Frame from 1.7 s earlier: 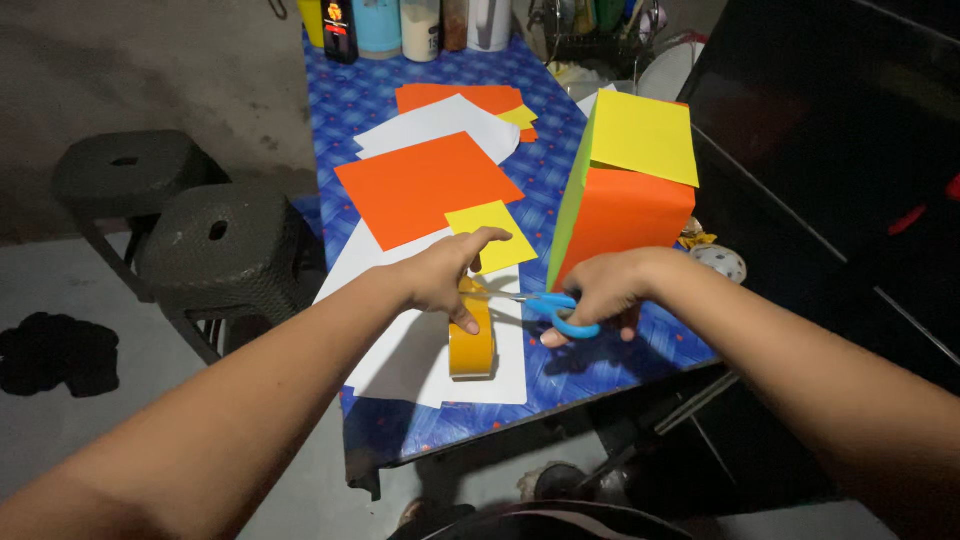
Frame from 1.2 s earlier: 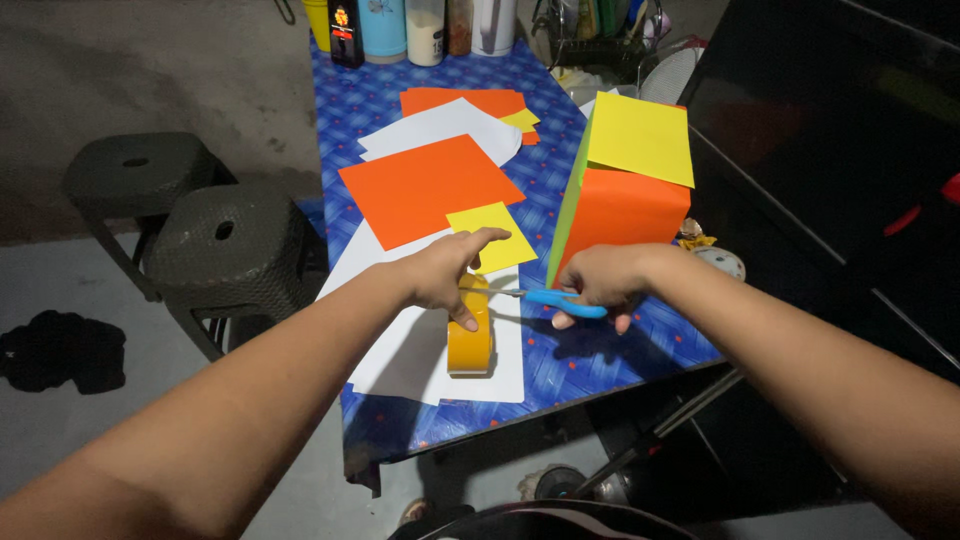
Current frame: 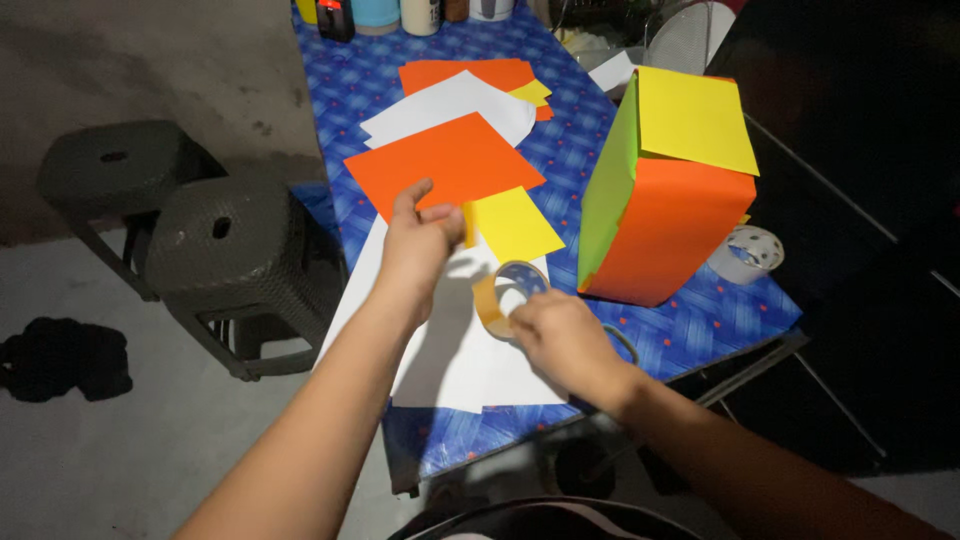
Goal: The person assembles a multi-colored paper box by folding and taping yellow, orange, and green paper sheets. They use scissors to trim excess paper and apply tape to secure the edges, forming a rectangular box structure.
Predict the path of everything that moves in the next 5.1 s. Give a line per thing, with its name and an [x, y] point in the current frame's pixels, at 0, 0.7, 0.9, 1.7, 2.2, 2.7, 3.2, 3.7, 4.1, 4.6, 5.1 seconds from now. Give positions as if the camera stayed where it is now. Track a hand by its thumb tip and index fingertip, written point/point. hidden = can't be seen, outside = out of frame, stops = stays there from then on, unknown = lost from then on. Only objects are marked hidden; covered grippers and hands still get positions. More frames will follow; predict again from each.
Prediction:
small piece of yellow tape: [470, 224] [582, 219] [592, 219] [600, 180] [602, 201] [606, 218] [596, 238] [597, 232] [593, 223] [623, 221] [735, 186]
left hand: [459, 217]/[428, 184] [566, 169]/[567, 199] [583, 171]/[572, 194] [590, 161]/[548, 109] [586, 194]/[568, 165] [590, 211]/[565, 163] [589, 228]/[567, 165] [586, 225]/[557, 148] [564, 218]/[549, 198] [593, 208]/[558, 171] [717, 177]/[679, 108]
right hand: [512, 337]/[520, 331] [600, 217]/[594, 203] [615, 218]/[608, 202] [626, 167]/[614, 155] [622, 187]/[632, 166] [626, 217]/[627, 187] [624, 206]/[609, 225] [613, 228]/[605, 218] [628, 238]/[616, 218] [656, 244]/[637, 212] [756, 182]/[745, 182]

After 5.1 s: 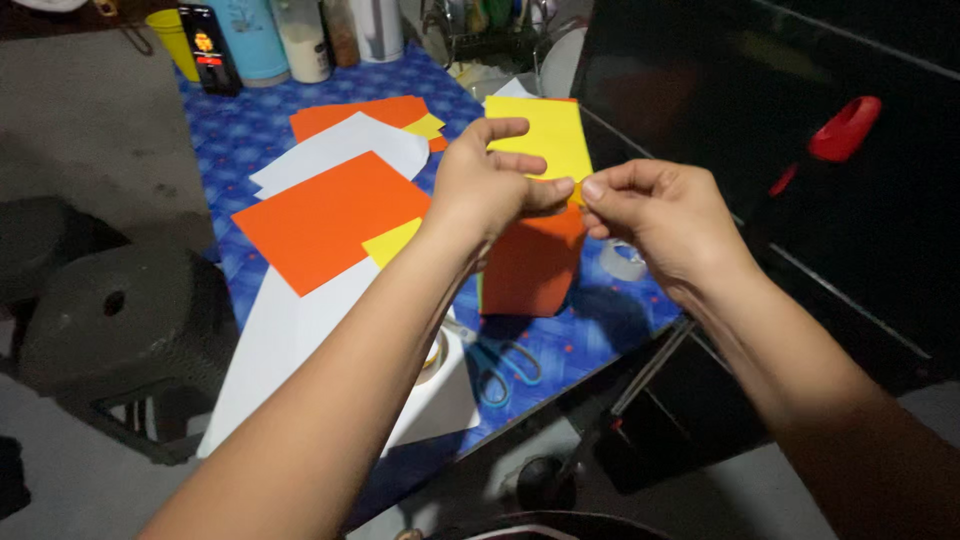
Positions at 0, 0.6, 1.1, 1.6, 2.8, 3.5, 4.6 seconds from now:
small piece of yellow tape: [578, 192] [624, 171] [627, 150] [625, 155] [613, 171] [636, 170] [570, 186]
left hand: [558, 187]/[522, 129] [559, 187]/[546, 172] [603, 163]/[592, 128] [601, 135]/[605, 158] [599, 166]/[566, 105] [558, 168]/[546, 122] [562, 187]/[558, 179]
right hand: [590, 187]/[586, 188] [646, 169]/[638, 170] [648, 148]/[636, 150] [652, 160]/[650, 155] [630, 161]/[599, 170] [651, 172]/[638, 178] [580, 179]/[588, 186]

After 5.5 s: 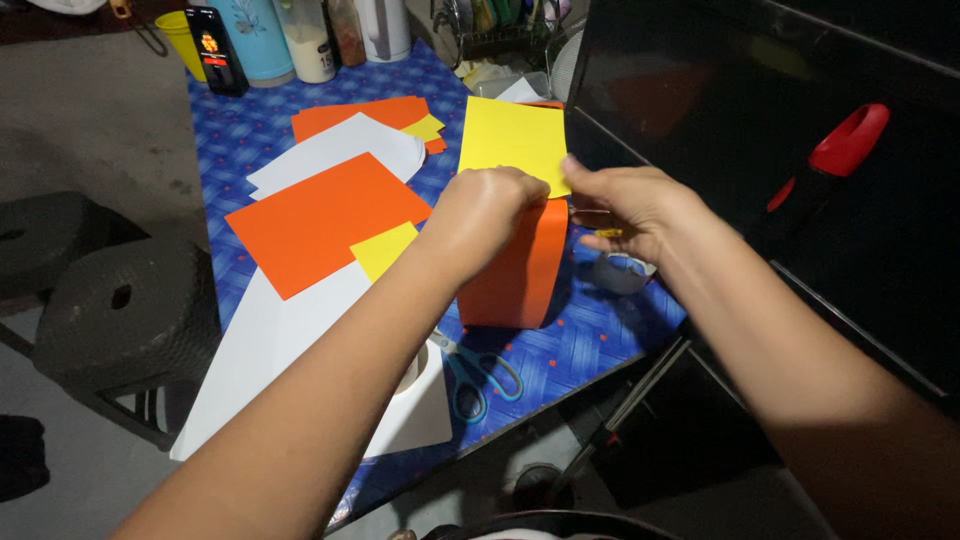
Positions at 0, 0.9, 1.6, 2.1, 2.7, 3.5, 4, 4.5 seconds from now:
yellow-brown tape roll: [405, 364] [405, 364] [405, 364] [405, 364] [405, 364] [384, 352] [399, 355] [399, 352]
left hand: [523, 206]/[538, 199] [494, 147]/[464, 162] [490, 154]/[456, 119] [541, 182]/[484, 121] [396, 191]/[396, 182] [368, 327]/[363, 325] [415, 360]/[388, 307] [416, 364]/[398, 293]
right hand: [566, 176]/[567, 192] [561, 187]/[564, 189] [542, 177]/[587, 164] [551, 175]/[552, 164] [589, 269]/[580, 269] [397, 354]/[408, 345] [427, 335]/[403, 347] [497, 390]/[505, 370]

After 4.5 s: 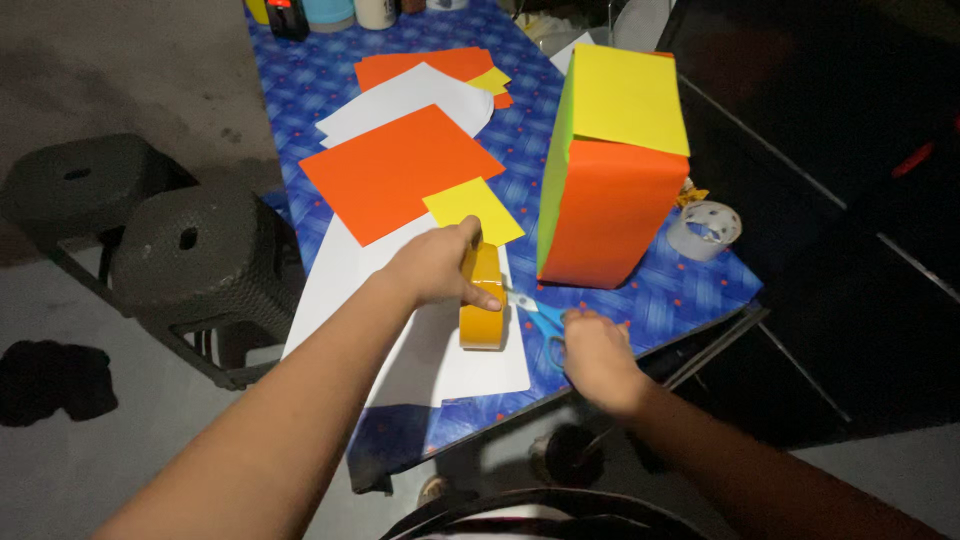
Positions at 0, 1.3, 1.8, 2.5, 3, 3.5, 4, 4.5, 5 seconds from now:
blue-handled scissors: [537, 312] [564, 278] [575, 293] [554, 310] stops
yellow-brown tape roll: [482, 301] [484, 307] [486, 297] [442, 316] stops
small piece of yellow tape: hidden hidden hidden hidden [569, 235] [606, 232] [593, 206] [560, 203] [542, 203]
left hand: [492, 315]/[473, 246] [493, 321]/[490, 246] [493, 301]/[464, 215] [493, 255]/[478, 249] [545, 189]/[553, 240] [568, 165]/[583, 229] [559, 157]/[568, 208] [536, 145]/[538, 207] [533, 165]/[530, 201]
right hand: [562, 349]/[570, 330] [568, 314]/[616, 311] [587, 339]/[610, 322] [566, 308]/[575, 292] [579, 229]/[573, 222] [635, 218]/[622, 207] [618, 181]/[612, 193] [585, 195]/[575, 194] [568, 204]/[555, 193]

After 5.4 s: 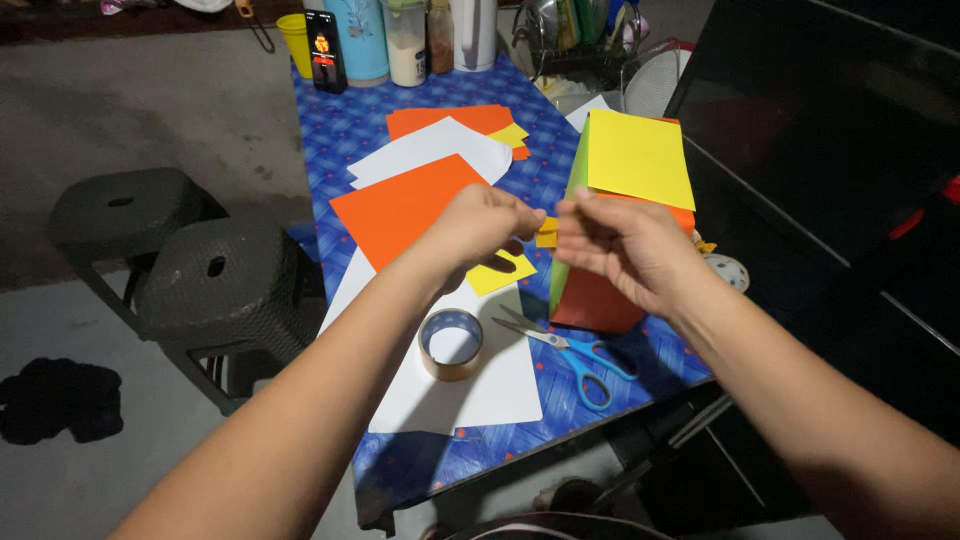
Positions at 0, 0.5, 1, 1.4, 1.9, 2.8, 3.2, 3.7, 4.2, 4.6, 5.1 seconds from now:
small piece of yellow tape: [547, 233] [550, 222] [563, 216] [559, 221] [572, 221] [578, 203] [595, 188] [592, 190] [590, 197] hidden hidden
left hand: [541, 213]/[535, 233] [542, 198]/[540, 223] [549, 215]/[554, 222] [540, 213]/[548, 221] [555, 219]/[559, 223] [570, 193]/[570, 197] [588, 180]/[584, 191] [583, 179]/[569, 190] [576, 187]/[568, 198] [576, 186]/[572, 196] [579, 203]/[574, 208]
right hand: [588, 199]/[566, 209] [564, 215]/[563, 216] [571, 211]/[573, 204] [583, 228]/[577, 214] [599, 226]/[587, 218] [606, 202]/[613, 189] [611, 190]/[617, 181] [609, 198]/[611, 185] [611, 206]/[606, 192] [624, 217]/[601, 197] [623, 230]/[595, 205]

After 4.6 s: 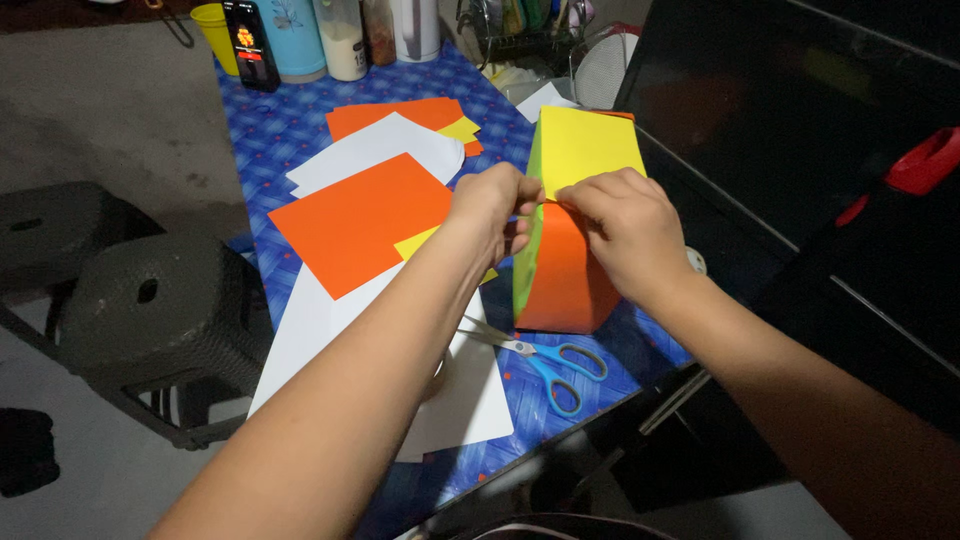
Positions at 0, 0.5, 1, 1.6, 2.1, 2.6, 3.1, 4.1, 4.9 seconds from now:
yellow-brown tape roll: [415, 370] [415, 370] [415, 370] [415, 370] [415, 370] [439, 337] [450, 320] [457, 312] [471, 311]
left hand: [535, 186]/[532, 197] [540, 205]/[535, 210] [544, 202]/[548, 172] [569, 251]/[571, 195] [386, 303]/[381, 287] [416, 340]/[414, 322] [483, 332]/[462, 249] [486, 318]/[460, 264] [495, 305]/[480, 250]
right hand: [588, 219]/[563, 200] [588, 232]/[558, 208] [645, 217]/[635, 186] [621, 219]/[617, 201] [513, 337]/[507, 323] [477, 342]/[462, 345] [490, 324]/[478, 321] [498, 330]/[488, 318] [515, 319]/[502, 305]

